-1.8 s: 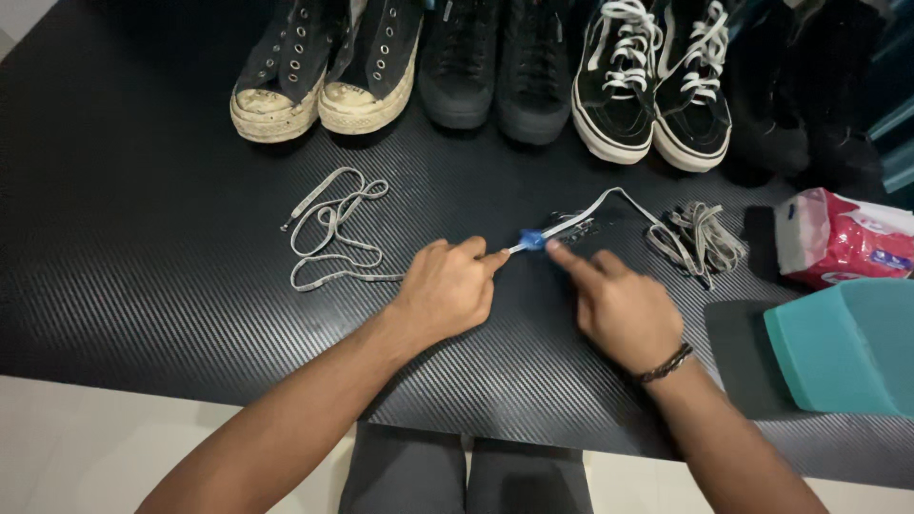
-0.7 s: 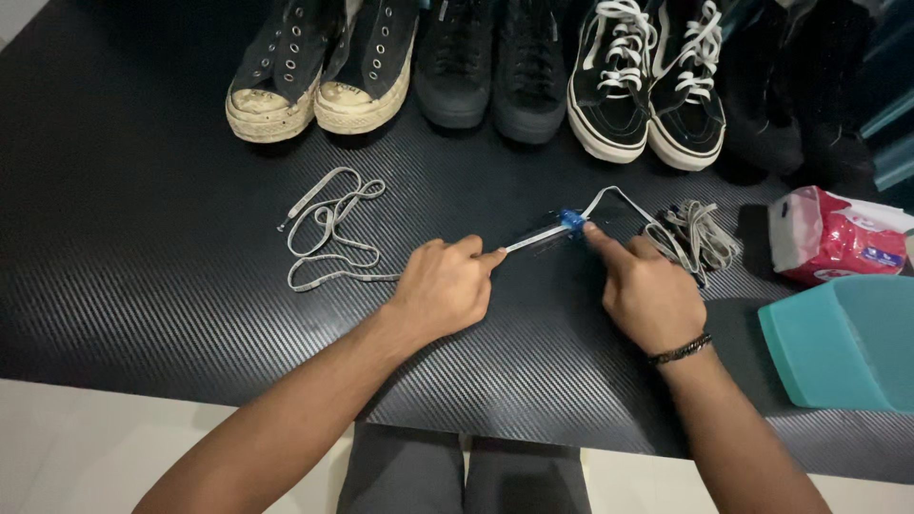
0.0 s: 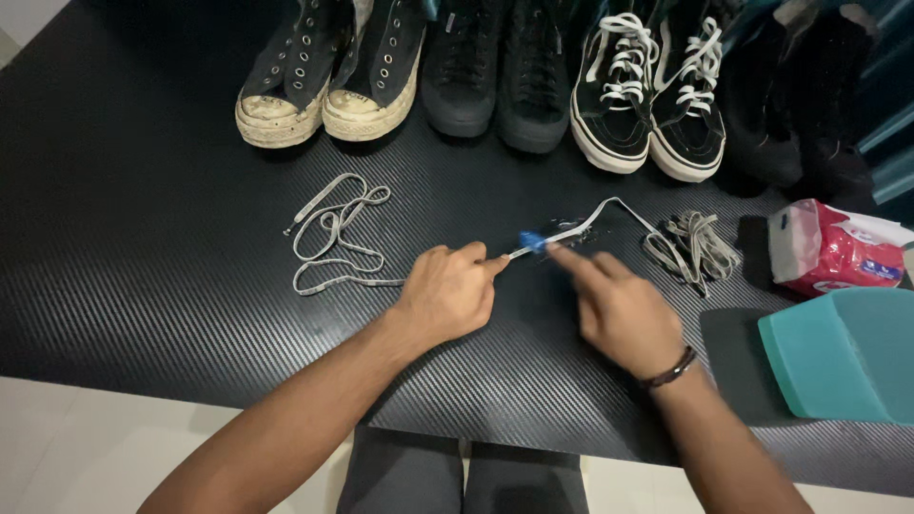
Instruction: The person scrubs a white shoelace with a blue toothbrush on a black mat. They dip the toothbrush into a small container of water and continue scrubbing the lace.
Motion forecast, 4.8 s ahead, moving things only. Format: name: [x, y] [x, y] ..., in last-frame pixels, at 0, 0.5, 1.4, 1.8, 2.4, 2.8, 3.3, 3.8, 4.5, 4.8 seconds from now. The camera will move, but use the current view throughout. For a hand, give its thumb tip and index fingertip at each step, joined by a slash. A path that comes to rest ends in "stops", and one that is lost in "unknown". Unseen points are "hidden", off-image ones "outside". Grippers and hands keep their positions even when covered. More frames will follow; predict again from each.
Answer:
blue toothbrush: [536, 243] [540, 239] [574, 228] [581, 229] [574, 229] [582, 233] [590, 231] [587, 233] [531, 253] [594, 232]
right hand: [582, 294]/[550, 254] [588, 296]/[553, 249] [618, 288]/[588, 240] [620, 283]/[593, 241] [612, 284]/[584, 240] [620, 289]/[592, 241] [629, 283]/[606, 240] [623, 285]/[599, 243] [581, 307]/[544, 256] [628, 285]/[606, 245]

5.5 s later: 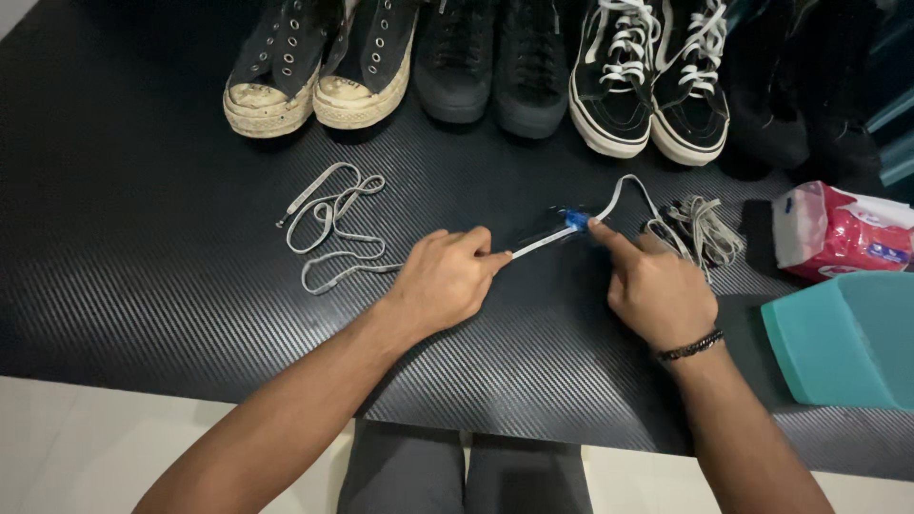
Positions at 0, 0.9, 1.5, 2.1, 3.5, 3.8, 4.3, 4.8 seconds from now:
blue toothbrush: [578, 220] [546, 226] [523, 245] [551, 227] [529, 245] [567, 216] [563, 219] [555, 227]
right hand: [621, 273]/[592, 230] [592, 286]/[562, 236] [577, 292]/[542, 248] [595, 279]/[564, 233] [579, 287]/[543, 253] [611, 275]/[578, 230] [605, 278]/[575, 231] [600, 276]/[565, 232]

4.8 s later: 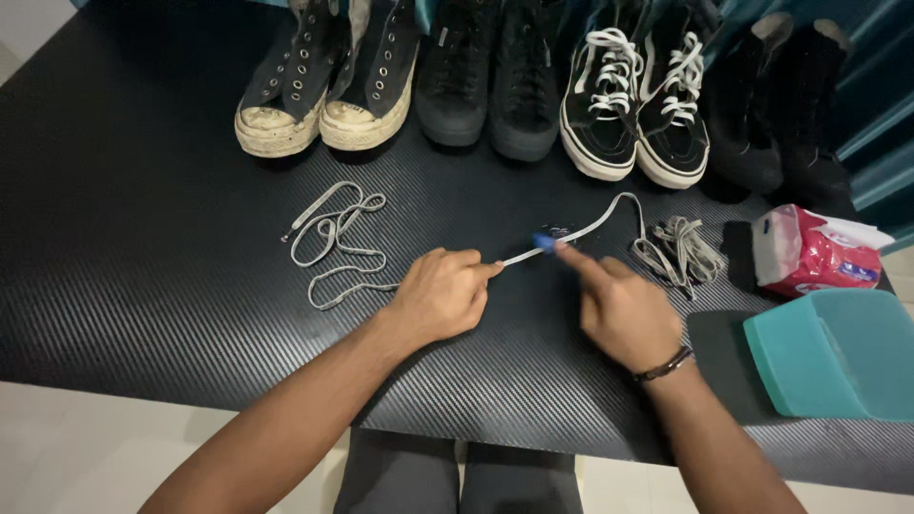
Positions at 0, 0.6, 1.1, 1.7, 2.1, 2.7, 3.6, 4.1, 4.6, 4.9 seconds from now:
blue toothbrush: [547, 244] [521, 259] [525, 260] [564, 242] [535, 257] [567, 242] [537, 257] [549, 254] [561, 252] [546, 247]
right hand: [590, 291]/[557, 249] [569, 302]/[533, 265] [573, 302]/[537, 266] [607, 291]/[578, 249] [582, 307]/[548, 263] [609, 288]/[578, 248] [589, 300]/[549, 265] [600, 291]/[562, 259] [607, 287]/[574, 257] [592, 291]/[561, 259]

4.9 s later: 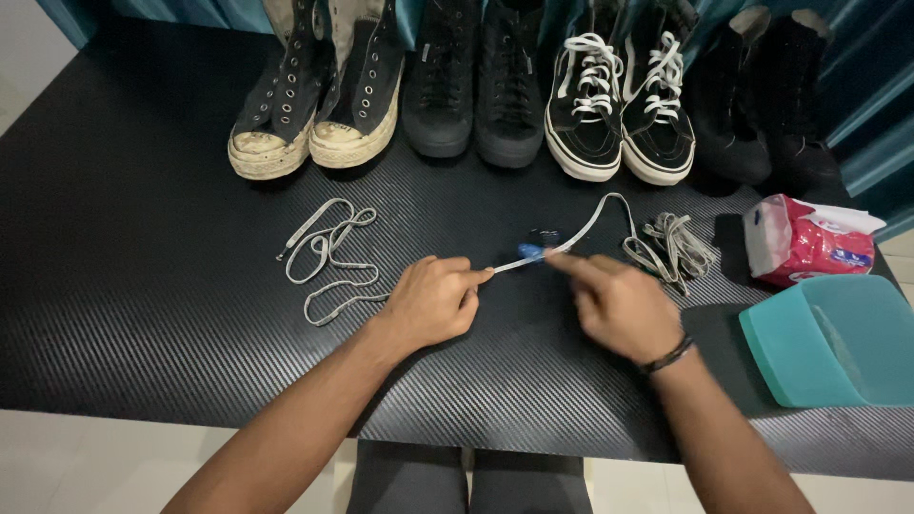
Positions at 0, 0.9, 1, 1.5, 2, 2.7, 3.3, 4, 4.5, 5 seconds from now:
blue toothbrush: [533, 251] [544, 248] [519, 266] [518, 262] [515, 267] [553, 254] [563, 240] [526, 247] [519, 257] [517, 263]
right hand: [581, 292]/[549, 262] [590, 286]/[557, 257] [568, 298]/[534, 272] [567, 295]/[534, 270] [565, 304]/[530, 277] [602, 288]/[570, 260] [606, 281]/[577, 250] [572, 297]/[539, 256] [567, 301]/[532, 265] [568, 304]/[532, 268]

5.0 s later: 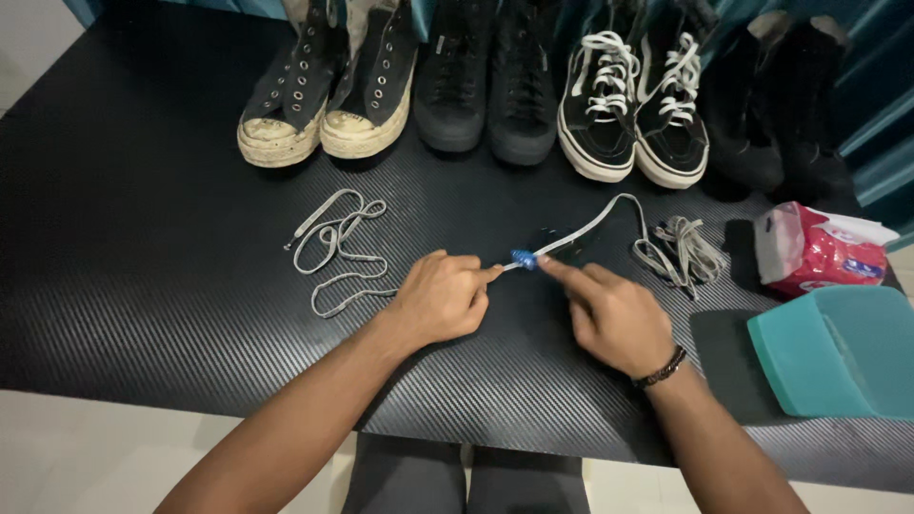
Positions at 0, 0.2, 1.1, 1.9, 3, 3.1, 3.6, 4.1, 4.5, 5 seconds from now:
blue toothbrush: [527, 260] [571, 240] [533, 256] [548, 242] [526, 261] [548, 250] [600, 230] [527, 260] [528, 256] [516, 266]
right hand: [578, 303]/[542, 265] [608, 283]/[580, 249] [577, 298]/[545, 264] [591, 291]/[563, 253] [576, 301]/[541, 268] [592, 290]/[562, 256] [632, 274]/[610, 235] [573, 308]/[541, 265] [574, 304]/[541, 262] [565, 308]/[532, 273]

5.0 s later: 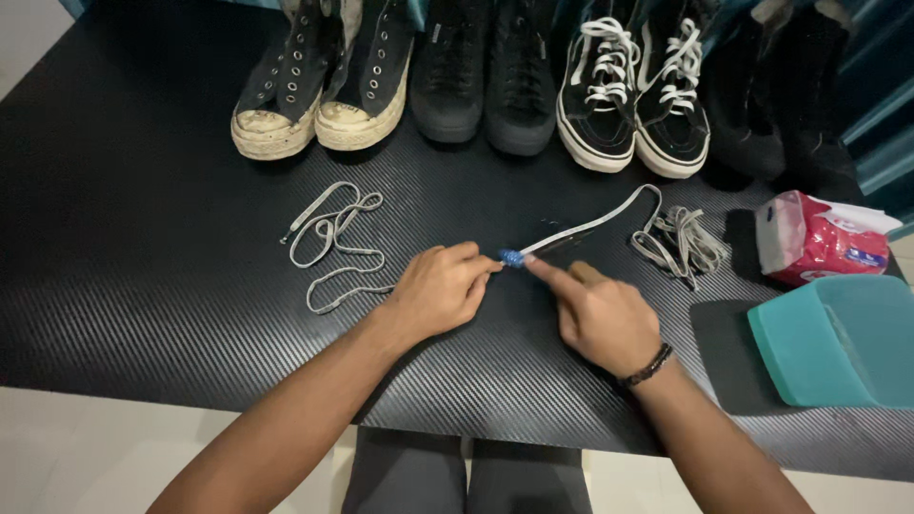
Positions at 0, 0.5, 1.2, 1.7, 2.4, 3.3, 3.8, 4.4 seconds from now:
blue toothbrush: [514, 258] [516, 258] [570, 233] [575, 232] [521, 258] [525, 252] [524, 255] [544, 243]
right hand: [564, 300]/[531, 265] [563, 301]/[531, 267] [610, 280]/[583, 240] [608, 281]/[581, 242] [571, 299]/[535, 263] [574, 291]/[539, 256] [575, 295]/[538, 261] [587, 285]/[556, 252]

